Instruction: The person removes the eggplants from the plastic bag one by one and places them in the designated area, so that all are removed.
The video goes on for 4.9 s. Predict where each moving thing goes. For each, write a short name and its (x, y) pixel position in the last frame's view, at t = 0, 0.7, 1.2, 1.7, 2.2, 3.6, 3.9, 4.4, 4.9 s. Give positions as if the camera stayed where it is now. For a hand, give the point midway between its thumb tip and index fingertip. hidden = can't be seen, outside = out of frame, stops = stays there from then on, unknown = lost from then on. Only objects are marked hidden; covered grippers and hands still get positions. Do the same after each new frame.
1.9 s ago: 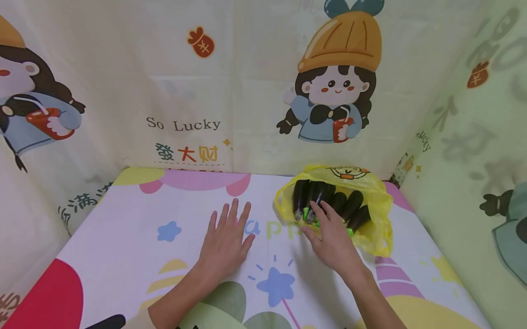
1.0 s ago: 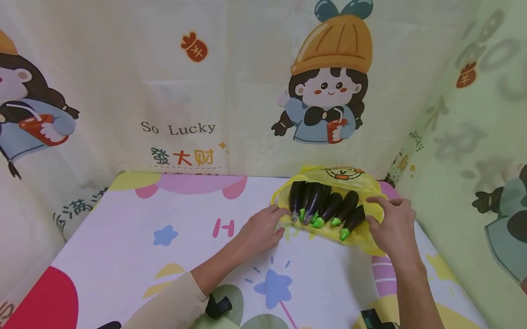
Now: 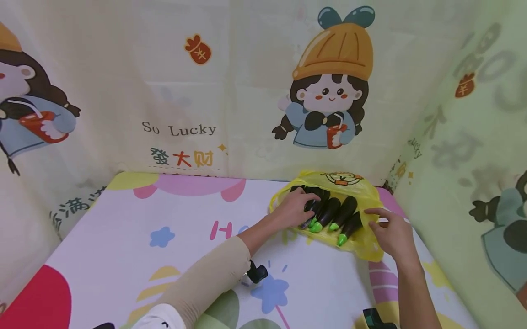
purple eggplant with gray stem: (314, 206) (310, 205) (310, 204) (310, 205) (306, 207) (267, 219) (247, 217) (232, 215) (227, 215)
left hand: (318, 208) (326, 201) (324, 201) (322, 201) (323, 205) (278, 217) (256, 212) (239, 209) (235, 209)

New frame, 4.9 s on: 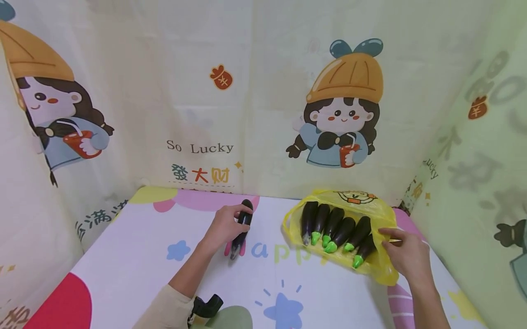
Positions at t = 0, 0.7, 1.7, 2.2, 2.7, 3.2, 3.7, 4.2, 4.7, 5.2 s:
purple eggplant with gray stem: (242, 227) (249, 233) (262, 232) (264, 232) stops
left hand: (249, 222) (258, 227) (269, 226) (268, 224) (269, 223) (277, 218) (303, 226) (329, 239) (348, 243) (362, 242)

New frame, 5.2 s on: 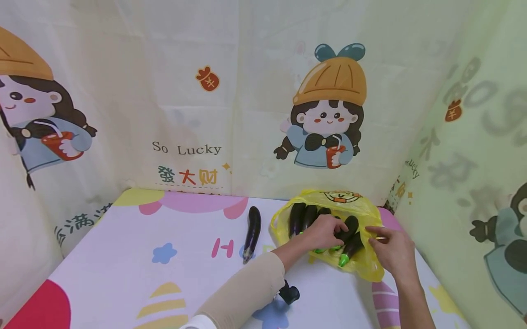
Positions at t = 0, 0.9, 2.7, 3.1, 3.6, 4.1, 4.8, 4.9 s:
purple eggplant with green stem: (348, 230) (348, 230) (347, 233) (345, 233) (340, 234) (338, 234) (310, 238) (301, 233)
left hand: (348, 241) (361, 248) (364, 258) (363, 255) (358, 249) (341, 247) (312, 247) (304, 244)

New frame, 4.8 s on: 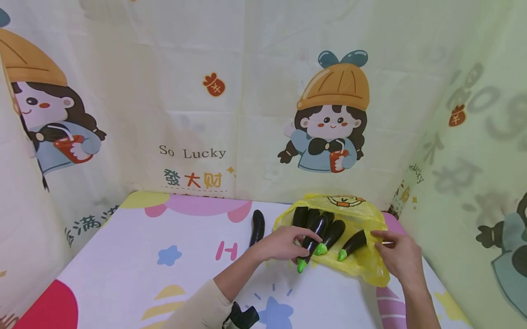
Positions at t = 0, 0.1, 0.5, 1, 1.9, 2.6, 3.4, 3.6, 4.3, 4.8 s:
purple eggplant with green stem: (314, 240) (304, 236) (275, 224) (258, 220) (245, 225) (243, 230) stops
left hand: (315, 250) (308, 247) (278, 232) (260, 227) (246, 227) (245, 233) stops

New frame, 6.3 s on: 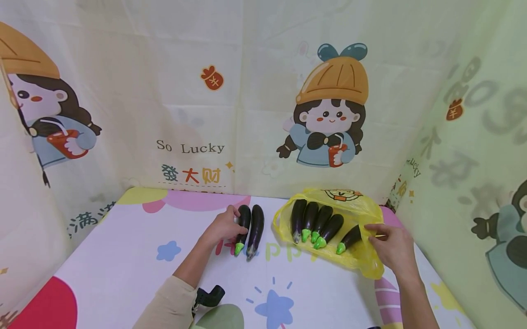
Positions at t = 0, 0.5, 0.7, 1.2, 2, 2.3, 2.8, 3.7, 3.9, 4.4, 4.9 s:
left hand: (241, 226) (242, 227) (242, 227) (241, 225) (242, 224) (243, 217) (273, 227) (319, 240) (327, 240) (347, 237) (356, 239)

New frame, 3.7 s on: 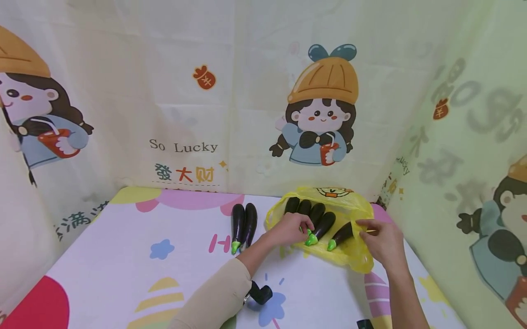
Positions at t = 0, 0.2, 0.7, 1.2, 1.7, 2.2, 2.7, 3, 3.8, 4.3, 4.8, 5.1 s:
purple eggplant with green stem: (342, 235) (342, 235) (342, 235) (344, 234) (344, 236) (346, 238) (345, 237) (344, 235) (338, 226) (327, 227) (309, 225) (297, 223)
left hand: (311, 237) (318, 236) (338, 234) (346, 235) (350, 240) (350, 245) (351, 244) (352, 240) (346, 233) (328, 235) (310, 232) (298, 227)

